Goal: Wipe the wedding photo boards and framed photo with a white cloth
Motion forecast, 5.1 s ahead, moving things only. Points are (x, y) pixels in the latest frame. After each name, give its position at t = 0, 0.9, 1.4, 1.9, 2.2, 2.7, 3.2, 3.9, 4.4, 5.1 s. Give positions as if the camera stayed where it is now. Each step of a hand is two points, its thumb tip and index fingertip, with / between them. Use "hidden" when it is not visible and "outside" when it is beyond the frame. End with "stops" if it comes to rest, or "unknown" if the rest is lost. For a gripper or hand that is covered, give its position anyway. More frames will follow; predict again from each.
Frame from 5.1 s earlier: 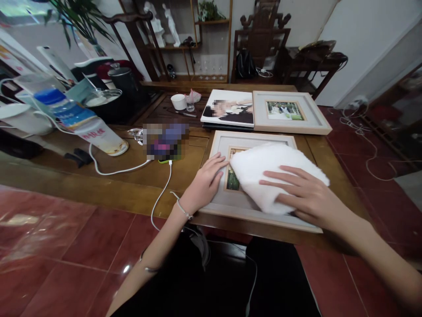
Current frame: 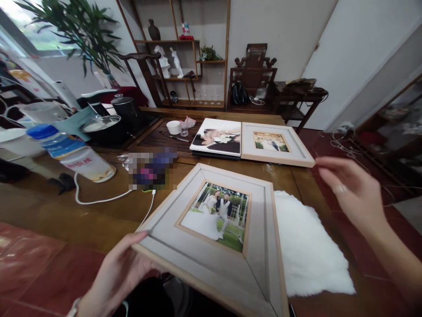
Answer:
white fluffy cloth: (309, 245) (374, 211) (281, 197) (273, 205) (270, 205) (350, 201) (272, 176) (283, 178) (271, 174) (277, 235)
framed wedding photo with green garden: (216, 217) (223, 218) (238, 213) (241, 217) (241, 218) (242, 217) (248, 216) (247, 213) (242, 203) (242, 203)
left hand: (154, 235)/(156, 233) (163, 240)/(164, 249) (182, 247)/(194, 230) (188, 256)/(202, 235) (190, 255)/(202, 237) (193, 251)/(200, 227) (208, 245)/(193, 255) (210, 199)/(221, 185) (205, 196)/(220, 185) (214, 199)/(217, 182)
right hand: (319, 174)/(319, 164) outside/(414, 190) (299, 227)/(300, 219) (273, 233)/(270, 242) (278, 223)/(279, 233) (394, 185)/(403, 206) (281, 197)/(271, 199) (287, 202)/(269, 194) (264, 195)/(250, 184) (280, 278)/(246, 252)

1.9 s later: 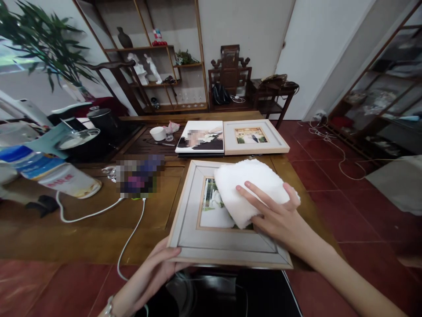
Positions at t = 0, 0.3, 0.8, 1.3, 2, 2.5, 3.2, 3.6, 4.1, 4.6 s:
white fluffy cloth: (252, 189) (249, 189) (309, 174) (251, 165) (261, 165) (251, 164) (257, 213) (260, 158) (266, 217) (261, 166)
framed wedding photo with green garden: (227, 204) (227, 206) (228, 205) (233, 203) (232, 200) (226, 193) stops
left hand: (181, 245)/(193, 227) (182, 245)/(193, 228) (185, 241)/(191, 221) (198, 233)/(187, 246) (197, 194)/(206, 180) (193, 192)/(205, 180) (202, 194)/(203, 178) (199, 192)/(205, 178) (193, 194)/(205, 178) (192, 194)/(204, 179)
right hand: (252, 211)/(251, 219) (253, 202)/(255, 210) (331, 155)/(340, 171) (259, 182)/(252, 185) (265, 185)/(250, 181) (246, 182)/(233, 175) (261, 247)/(232, 232) (260, 174)/(242, 164) (259, 245)/(232, 239) (258, 185)/(240, 181)

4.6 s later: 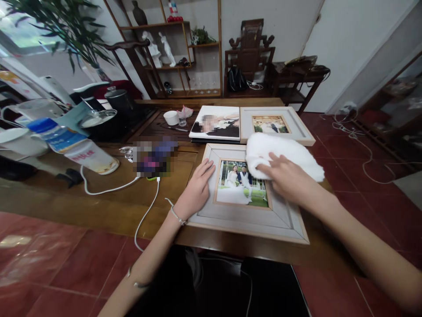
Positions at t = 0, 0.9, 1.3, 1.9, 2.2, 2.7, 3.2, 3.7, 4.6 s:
white fluffy cloth: (282, 158) (279, 168) (261, 192) (268, 202) (253, 181) (251, 196) (265, 135) (263, 214) (253, 201)
right hand: (278, 178)/(258, 172) (274, 191)/(251, 181) (263, 219)/(232, 208) (262, 232)/(235, 220) (256, 204)/(227, 194) (261, 215)/(227, 219) (269, 158)/(242, 152) (260, 241)/(230, 236) (259, 227)/(224, 220)

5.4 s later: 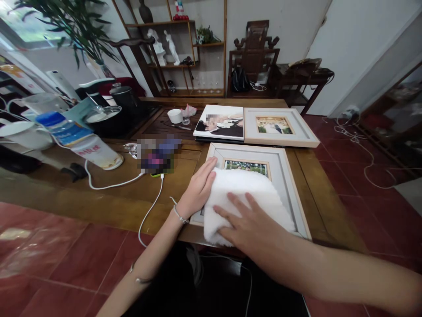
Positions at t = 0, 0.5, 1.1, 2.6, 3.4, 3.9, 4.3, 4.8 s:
white fluffy cloth: (247, 205) (239, 140) (294, 154) (309, 197) (297, 168) (298, 188) (286, 161) (290, 205)
left hand: (215, 172)/(219, 159) (214, 179)/(226, 167) (209, 181)/(228, 172) (219, 178)/(229, 170) stops
right hand: (233, 234)/(217, 228) (251, 157)/(224, 148) (297, 171)/(266, 161) (309, 223)/(271, 206) (296, 188)/(269, 176) (297, 211)/(269, 192) (282, 180)/(261, 166) (288, 235)/(254, 210)

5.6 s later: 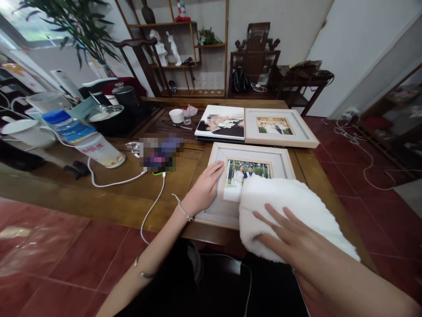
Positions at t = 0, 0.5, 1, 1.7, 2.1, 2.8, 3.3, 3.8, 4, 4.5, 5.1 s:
white fluffy cloth: (290, 218) (277, 152) (278, 222) (267, 180) (258, 191) (264, 213) (261, 158) (263, 225) (259, 198) (259, 181) (258, 169)
right hand: (299, 253)/(251, 234) (272, 171)/(252, 156) (289, 259)/(241, 243) (269, 212)/(237, 197) (267, 218)/(232, 206) (267, 261)/(231, 238) (263, 177)/(238, 168) (249, 247)/(233, 252) (258, 221)/(230, 220) (253, 205)/(231, 199) (249, 190)/(232, 182)

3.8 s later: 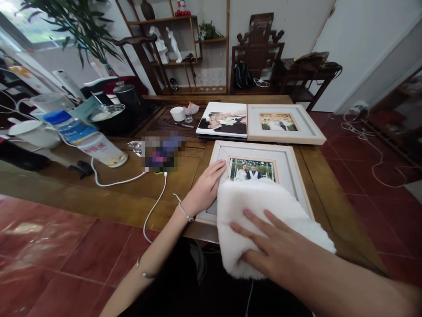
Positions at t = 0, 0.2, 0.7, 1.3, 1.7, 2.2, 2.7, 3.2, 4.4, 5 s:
white fluffy cloth: (267, 225) (262, 197) (262, 180) (261, 167) (257, 215) (252, 143) (266, 153) (283, 139) (279, 165) (294, 174)
right hand: (252, 248)/(236, 253) (262, 221)/(233, 220) (257, 205)/(233, 199) (252, 189)/(234, 181) (235, 248)/(229, 246) (258, 163)/(231, 155) (274, 169)/(246, 161) (295, 157)/(267, 149) (279, 186)/(253, 175) (297, 195)/(265, 181)

